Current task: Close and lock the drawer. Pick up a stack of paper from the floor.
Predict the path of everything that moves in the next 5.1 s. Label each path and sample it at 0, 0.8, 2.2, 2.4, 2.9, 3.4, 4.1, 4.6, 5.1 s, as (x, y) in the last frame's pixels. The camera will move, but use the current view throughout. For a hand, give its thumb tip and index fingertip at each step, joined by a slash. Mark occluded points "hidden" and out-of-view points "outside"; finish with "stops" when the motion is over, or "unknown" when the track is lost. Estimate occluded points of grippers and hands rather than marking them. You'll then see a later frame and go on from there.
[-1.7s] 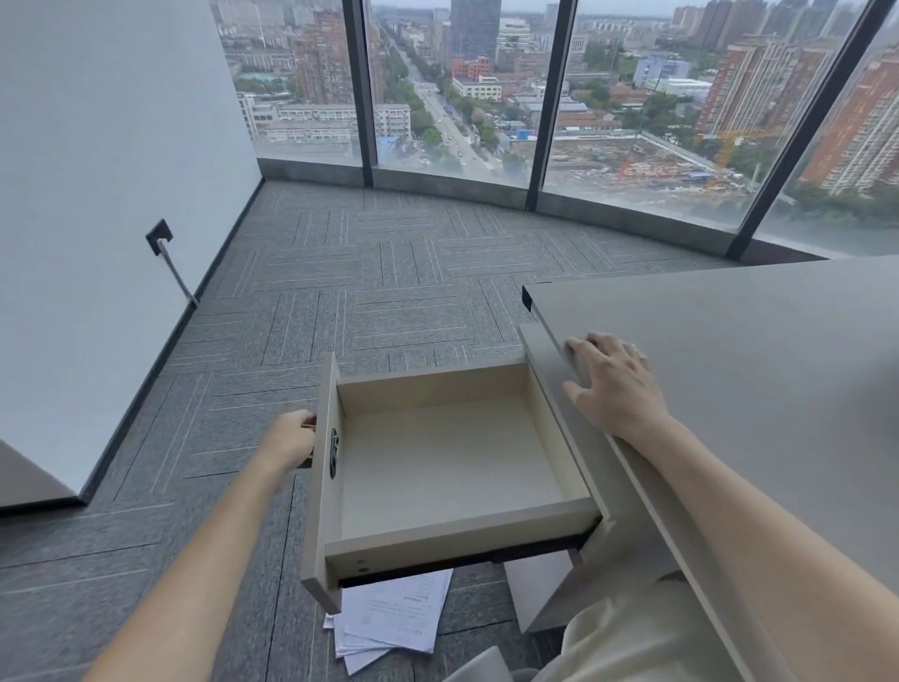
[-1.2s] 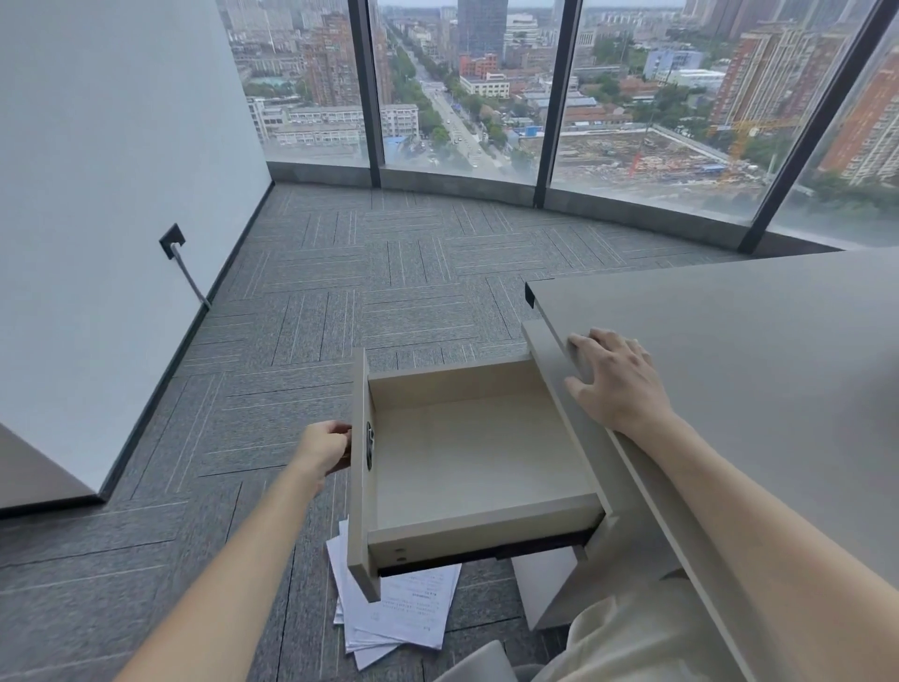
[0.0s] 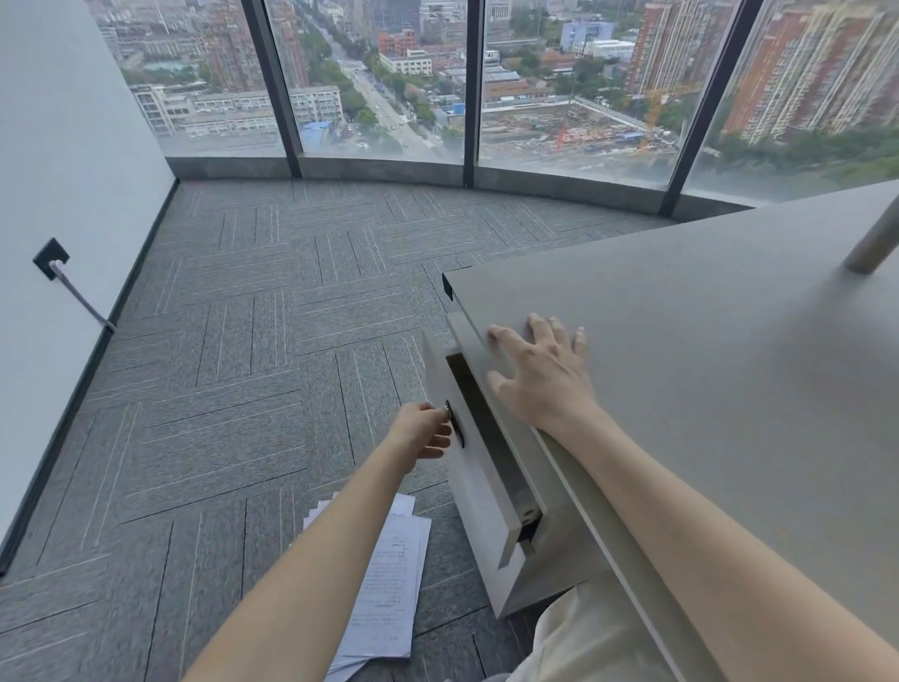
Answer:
beige desk drawer: (480, 447) (493, 425) (481, 434) stops
small drawer key: (447, 416) (475, 408) stops
stack of printed white paper: (379, 584) (379, 584) (379, 584) (379, 584) (379, 584) (379, 584) (379, 584) (362, 577) (366, 574)
left hand: (446, 414)/(447, 420) (474, 413)/(471, 409) (399, 430)/(395, 456) (356, 475)/(346, 500) (248, 535)/(247, 549) (232, 570)/(227, 573) (291, 576)/(284, 581) (296, 593)/(293, 584) (315, 577)/(301, 585)
right hand: (490, 370)/(492, 326) (489, 362)/(492, 332) (494, 368)/(497, 342) (492, 387)/(497, 356) (373, 501)/(390, 452) (311, 535)/(336, 507) (376, 555)/(391, 546) (402, 559)/(412, 560) (392, 558)/(408, 545)

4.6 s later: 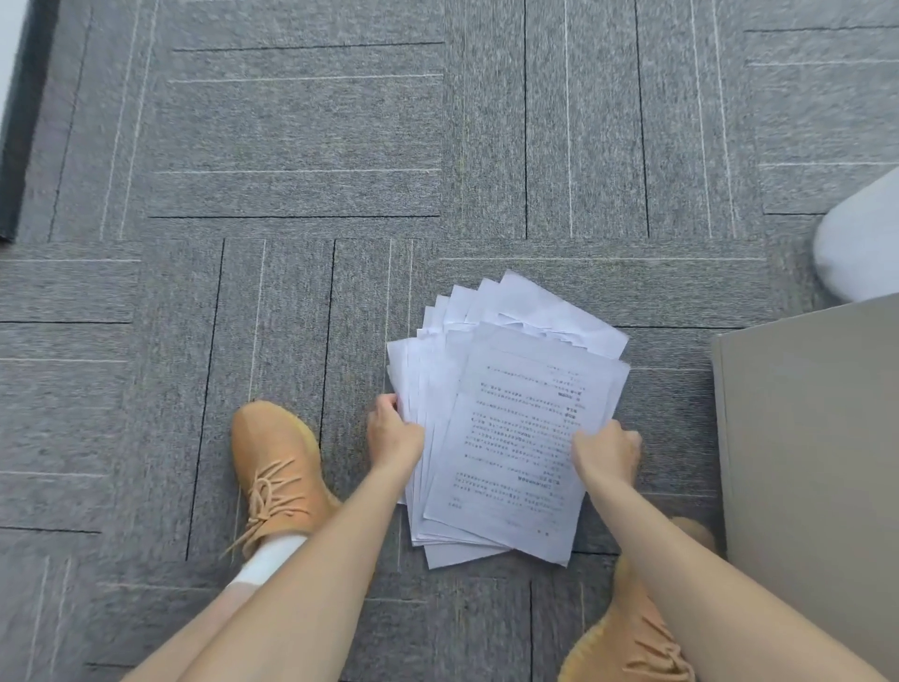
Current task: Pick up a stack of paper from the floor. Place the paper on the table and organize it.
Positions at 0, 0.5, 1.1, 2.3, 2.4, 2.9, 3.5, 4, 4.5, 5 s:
left hand: (405, 427)/(399, 405) (439, 418)/(413, 413) (452, 440)/(448, 424) unknown
right hand: (585, 438)/(596, 439) (568, 429)/(596, 413) (556, 440)/(581, 407) unknown

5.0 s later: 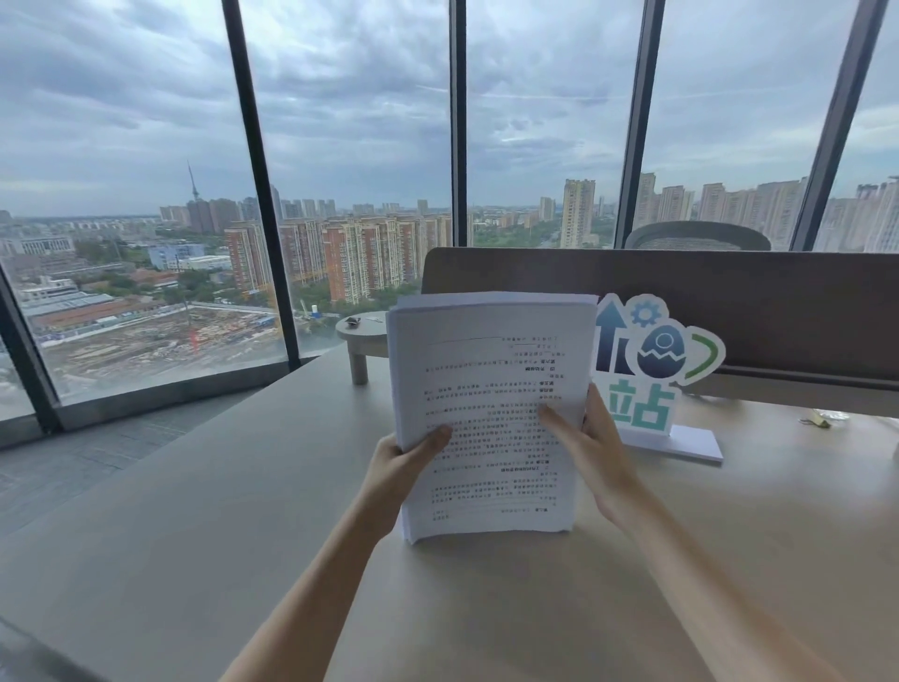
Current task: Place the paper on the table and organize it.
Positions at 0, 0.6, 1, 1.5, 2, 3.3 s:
stack of printed white paper: (490, 416) (496, 412) (498, 408) (484, 410) (345, 463) (321, 427)
left hand: (453, 434)/(455, 434) (458, 442)/(458, 436) (467, 446)/(468, 445) (448, 450)/(454, 458) (287, 454)/(305, 475) (258, 419)/(265, 422)
right hand: (536, 408)/(547, 374) (551, 371)/(589, 324) (550, 409)/(539, 393) (537, 432)/(533, 414) (416, 465)/(407, 459) (355, 425)/(358, 427)

